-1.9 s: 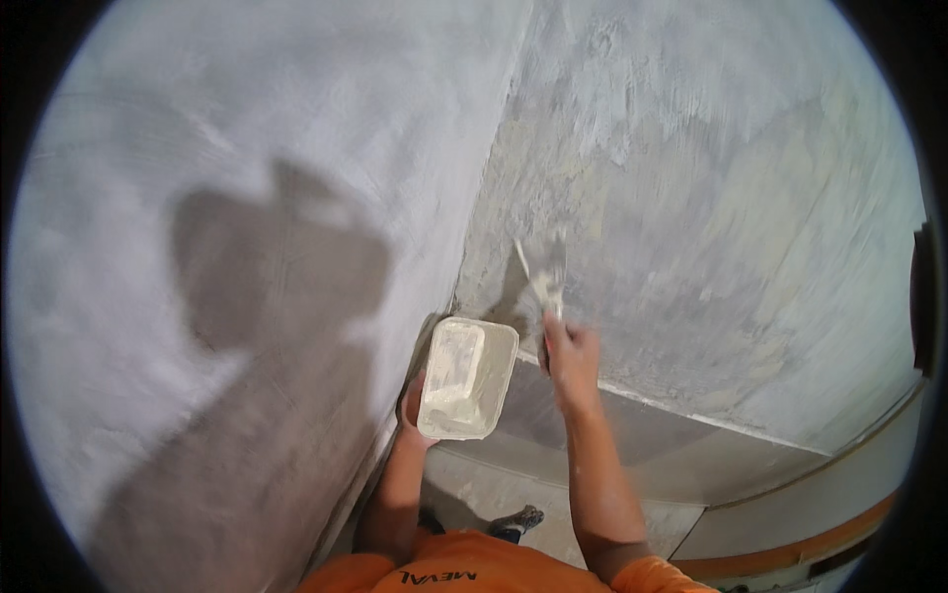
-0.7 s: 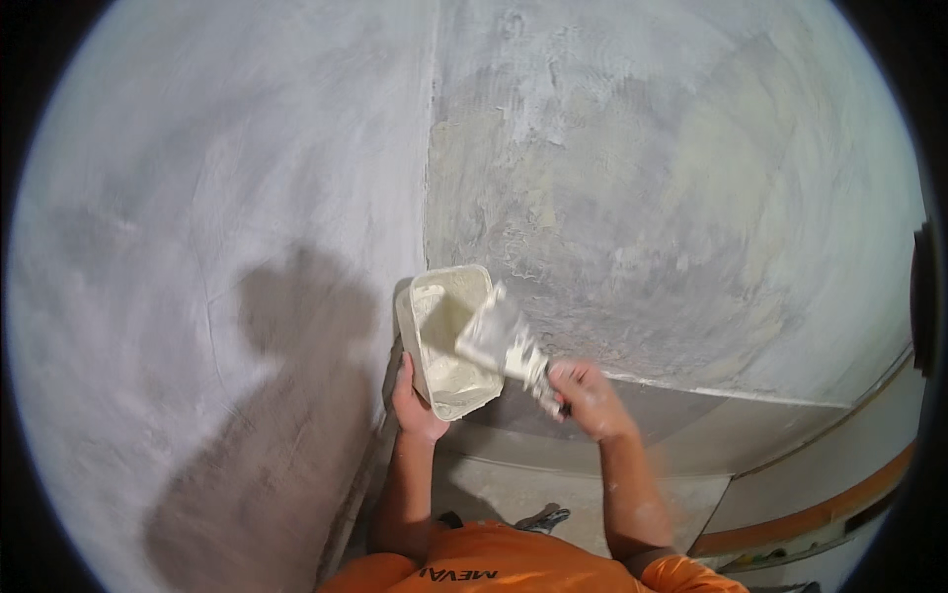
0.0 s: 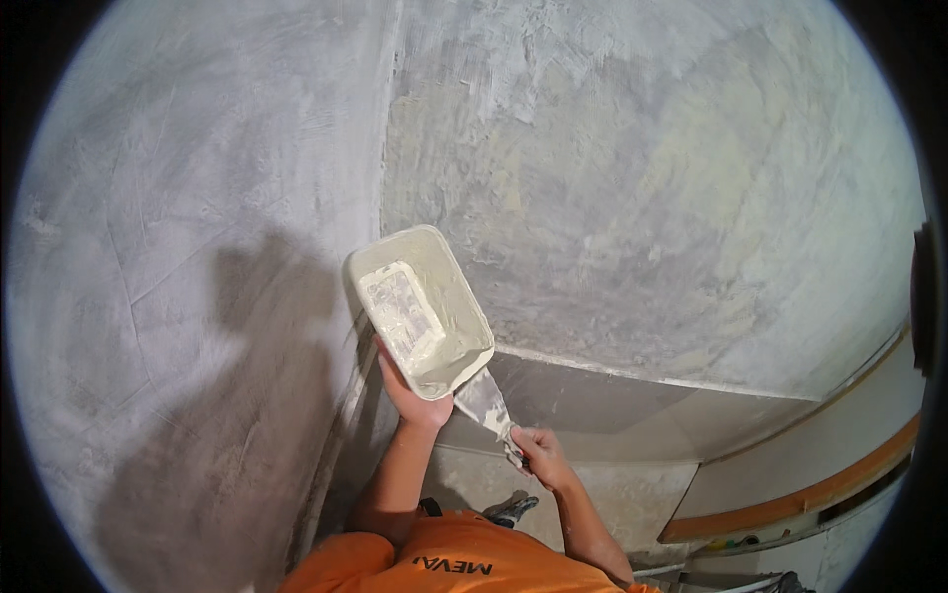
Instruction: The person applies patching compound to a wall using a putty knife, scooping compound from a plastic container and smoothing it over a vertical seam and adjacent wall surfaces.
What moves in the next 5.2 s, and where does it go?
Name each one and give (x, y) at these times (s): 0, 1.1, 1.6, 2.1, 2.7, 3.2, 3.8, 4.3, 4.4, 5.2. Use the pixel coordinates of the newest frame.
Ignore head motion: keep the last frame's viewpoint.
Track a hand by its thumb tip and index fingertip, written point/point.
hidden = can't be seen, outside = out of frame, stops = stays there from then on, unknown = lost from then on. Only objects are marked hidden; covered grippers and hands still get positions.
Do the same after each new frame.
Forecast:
plastic tub of patching compound: (419, 311) (425, 315) (472, 333) (501, 354) (472, 335) (457, 251) (430, 277) (425, 281) (435, 283) (435, 283)
metal putty knife: (495, 420) (540, 406) (557, 415) (526, 421) (528, 399) (617, 275) (550, 133) (560, 148) (524, 126) (533, 172)
left hand: (373, 346)/(401, 309) (377, 343)/(403, 310) (421, 336)/(438, 308) (467, 344)/(474, 326) (433, 325)/(442, 315) (388, 283)/(423, 252) (366, 313)/(407, 278) (364, 315)/(404, 280) (373, 313)/(411, 280) (379, 310)/(408, 282)
right hand: (517, 432)/(513, 453) (545, 439)/(555, 420) (582, 444)/(588, 424) (541, 443)/(547, 427) (572, 415)/(559, 416) (649, 371)/(615, 317) (595, 197)/(589, 146) (549, 202)/(560, 194) (534, 173)/(544, 176) (534, 199)/(520, 234)

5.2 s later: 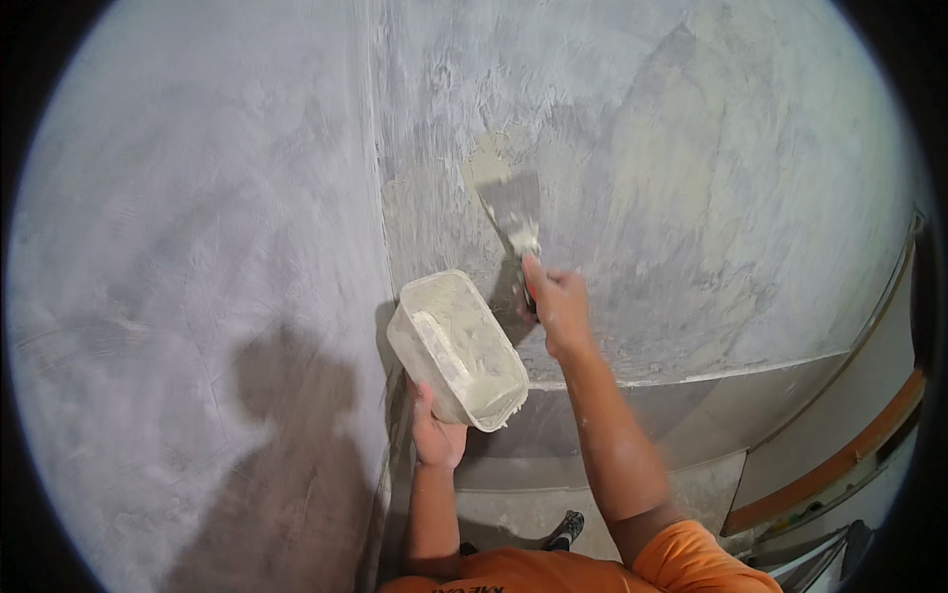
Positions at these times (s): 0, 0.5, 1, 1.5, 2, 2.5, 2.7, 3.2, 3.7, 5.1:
plastic tub of patching compound: (458, 350) (449, 355) (448, 357) (461, 355) (468, 358) (448, 356) (464, 363) (480, 335) (481, 297) (485, 284)
metal putty knife: (520, 233) (508, 178) (554, 258) (558, 330) (555, 367) (509, 262) (552, 333) (617, 120) (647, 91) (670, 62)
left hand: (414, 383)/(433, 354) (410, 386)/(424, 359) (410, 386)/(421, 358) (420, 382)/(435, 355) (424, 385)/(438, 361) (405, 384)/(421, 358) (424, 385)/(439, 361) (437, 359)/(450, 329) (429, 324)/(460, 296) (421, 315)/(458, 279)
right hand: (527, 256)/(522, 290) (519, 201)/(519, 237) (563, 274)/(558, 311) (562, 342)/(560, 372) (567, 383)/(567, 406) (516, 278)/(516, 304) (559, 343)/(558, 369) (637, 132)/(674, 160) (670, 98)/(714, 120) (697, 63)/(748, 79)

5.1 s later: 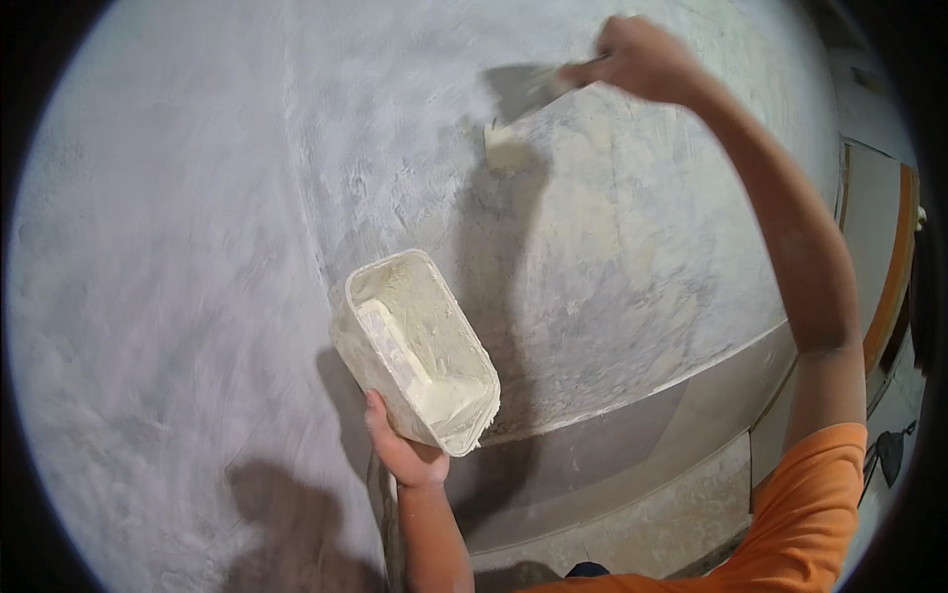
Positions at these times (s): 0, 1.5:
plastic tub of patching compound: (416, 351) (452, 336)
metal putty knife: (547, 85) (579, 119)
left hand: (361, 395)/(390, 353) (396, 371)/(425, 337)
right hand: (572, 77)/(626, 75) (600, 119)/(640, 117)

